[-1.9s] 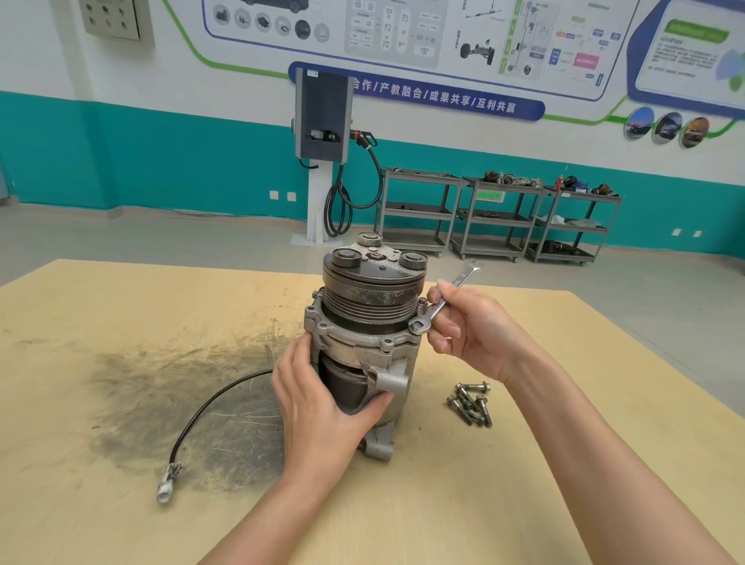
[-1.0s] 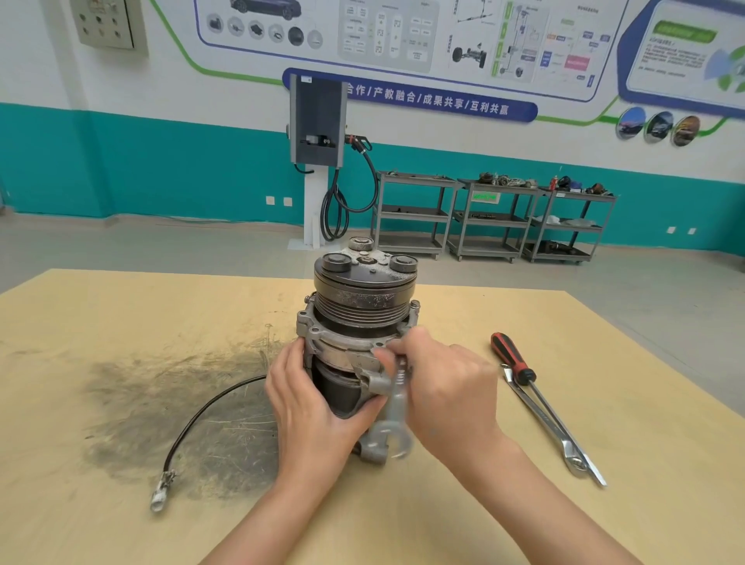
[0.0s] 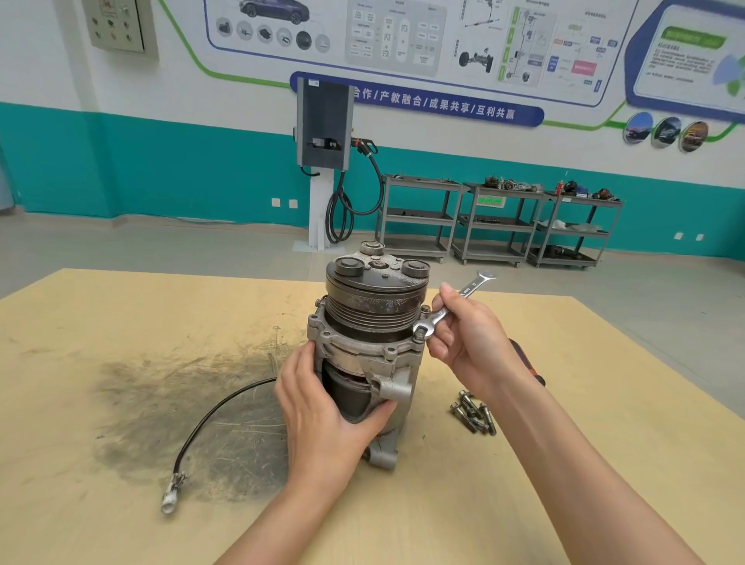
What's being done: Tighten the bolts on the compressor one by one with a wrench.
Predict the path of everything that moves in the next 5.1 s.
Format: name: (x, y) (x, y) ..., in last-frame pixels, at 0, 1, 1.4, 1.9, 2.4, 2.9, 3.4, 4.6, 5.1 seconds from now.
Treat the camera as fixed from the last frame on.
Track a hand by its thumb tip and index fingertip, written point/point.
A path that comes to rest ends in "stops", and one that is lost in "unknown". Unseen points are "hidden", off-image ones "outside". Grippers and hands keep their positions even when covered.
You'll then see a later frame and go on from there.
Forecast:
silver open-end wrench: (452, 305) (506, 338) (470, 389) (492, 311) (472, 307) (492, 312) (482, 328) (495, 327) (494, 374)
right hand: (438, 285)/(432, 307) (472, 312)/(454, 337) (433, 331)/(430, 347) (436, 286)/(423, 321) (459, 290)/(447, 316) (470, 295)/(441, 328) (440, 308)/(425, 331) (496, 304)/(474, 326) (460, 336)/(453, 359)

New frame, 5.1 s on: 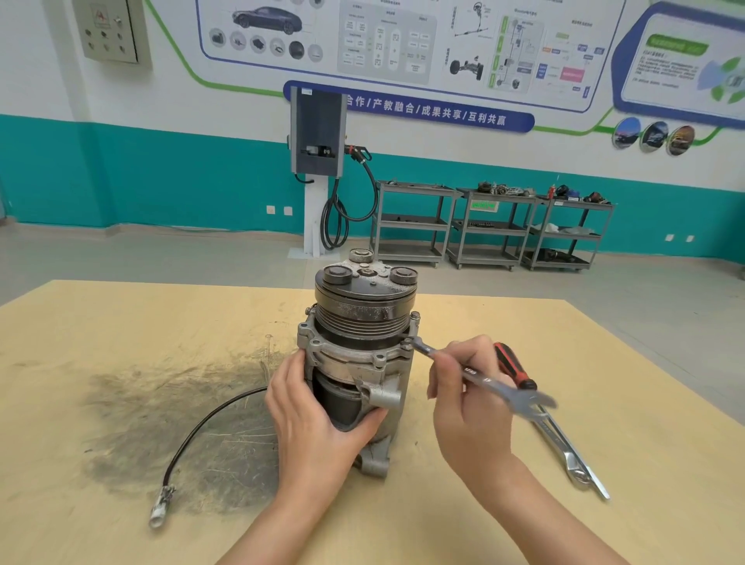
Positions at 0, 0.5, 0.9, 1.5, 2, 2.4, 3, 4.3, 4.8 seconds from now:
silver open-end wrench: (480, 379) (488, 326) (474, 326) (491, 354) (501, 385) (487, 337) (480, 394) (494, 371) (501, 356)
right hand: (446, 341)/(440, 365) (501, 302)/(467, 328) (483, 303)/(454, 326) (489, 329)/(460, 348) (475, 348)/(446, 356) (493, 313)/(460, 336) (444, 348)/(435, 361) (467, 337)/(443, 356) (490, 326)/(456, 343)

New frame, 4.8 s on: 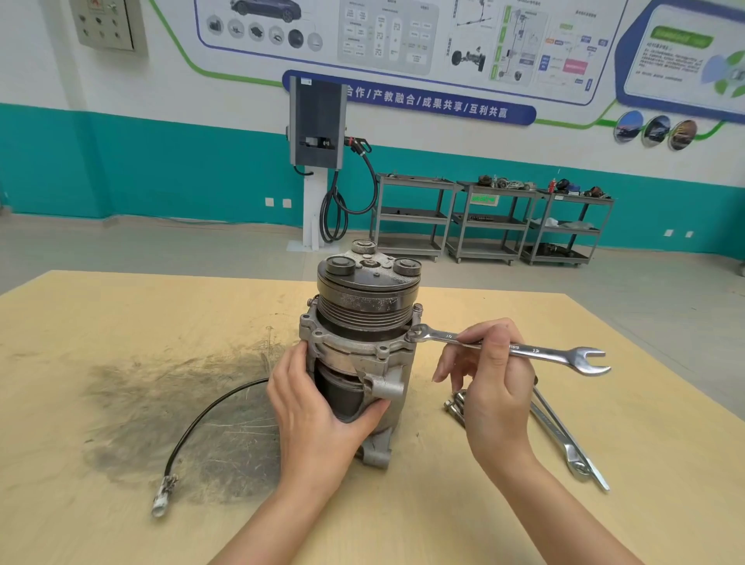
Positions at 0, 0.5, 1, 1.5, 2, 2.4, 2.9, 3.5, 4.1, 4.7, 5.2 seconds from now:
silver open-end wrench: (506, 348) (483, 331) (484, 336) (526, 357) (483, 326) (461, 316) (455, 308) (469, 380) (498, 322) (468, 318) (491, 332)
right hand: (496, 318)/(461, 335) (486, 309)/(455, 326) (485, 311)/(450, 331) (505, 324)/(468, 336) (481, 304)/(454, 325) (458, 296)/(440, 318) (451, 288)/(434, 312) (437, 335)/(427, 352) (500, 298)/(459, 327) (465, 299)/(442, 320) (477, 308)/(446, 335)

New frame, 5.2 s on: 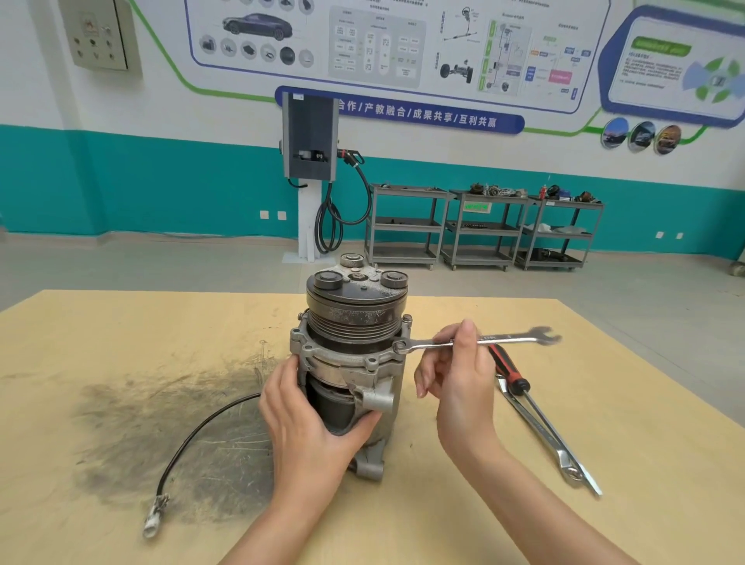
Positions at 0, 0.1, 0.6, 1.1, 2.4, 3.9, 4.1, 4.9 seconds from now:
silver open-end wrench: (477, 340) (479, 370) (487, 318) (451, 319) (425, 308) (466, 336) (484, 350) (365, 410)
right hand: (464, 317)/(435, 344) (444, 333)/(424, 358) (441, 298)/(419, 331) (446, 301)/(428, 325) (415, 290)/(410, 314) (456, 316)/(433, 337) (455, 322)/(440, 347) (349, 347)/(375, 372)

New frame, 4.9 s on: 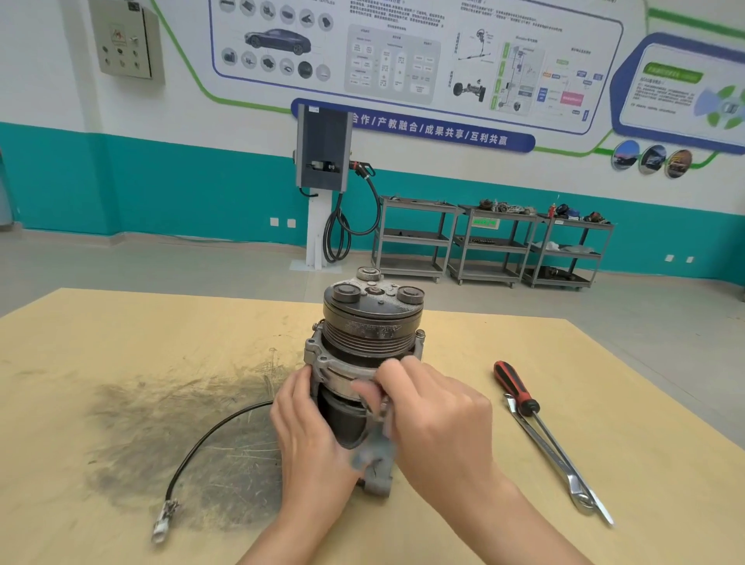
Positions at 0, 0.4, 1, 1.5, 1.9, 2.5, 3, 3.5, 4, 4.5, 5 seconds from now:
silver open-end wrench: (381, 425) (441, 327) (427, 317) (462, 349) (438, 358) (411, 317) (438, 343) (432, 354) (501, 403) (492, 437) (476, 431)
metal compressor with pulley: (364, 381) (366, 378) (364, 366) (363, 361) (363, 361) (338, 360) (329, 362) (337, 370) stops
left hand: (383, 421)/(308, 365) (389, 426)/(307, 363) (393, 420)/(307, 362) (270, 286)/(264, 281) (322, 309)/(345, 324) (278, 327)/(293, 327) (273, 328)/(301, 320) (273, 348)/(299, 344) (262, 365)/(280, 342) (276, 386)/(284, 361) (280, 381)/(297, 369)
right hand: (368, 361)/(390, 387) (389, 307)/(431, 297) (385, 300)/(410, 297) (445, 306)/(439, 322) (439, 322)/(427, 336) (389, 300)/(376, 318) (402, 319)/(383, 324) (400, 323)/(391, 324) (473, 397)/(469, 401) (464, 437)/(458, 422) (446, 433)/(458, 425)

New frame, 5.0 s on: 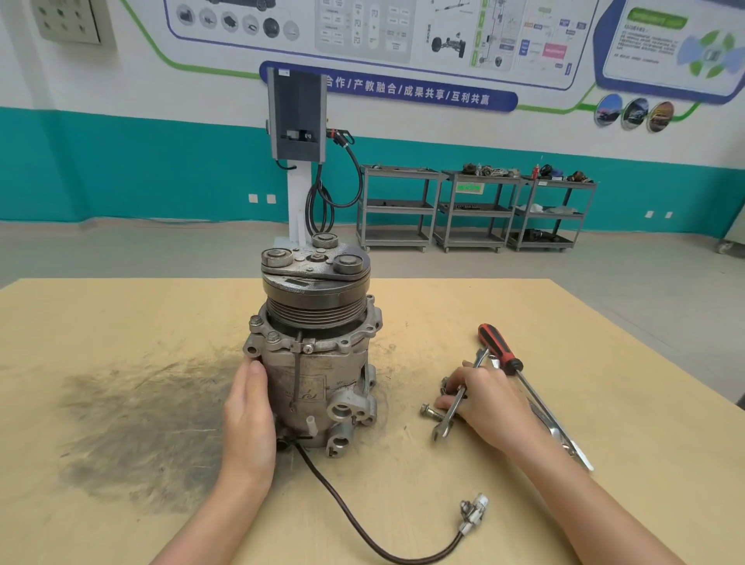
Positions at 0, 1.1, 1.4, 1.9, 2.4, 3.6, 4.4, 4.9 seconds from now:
silver open-end wrench: (461, 394) (401, 289) (403, 292) (399, 292) (393, 295) (410, 319) (406, 317) (405, 322)
left hand: (257, 359)/(275, 345) (257, 362)/(255, 338) (257, 363)/(262, 340) (258, 362)/(273, 340) stops
right hand: (432, 398)/(443, 389) (378, 284)/(371, 269) (378, 288)/(371, 272) (373, 287)/(366, 277) (365, 285)/(367, 282) (376, 288)/(368, 289) (370, 289)/(360, 286) (371, 288)/(360, 283)

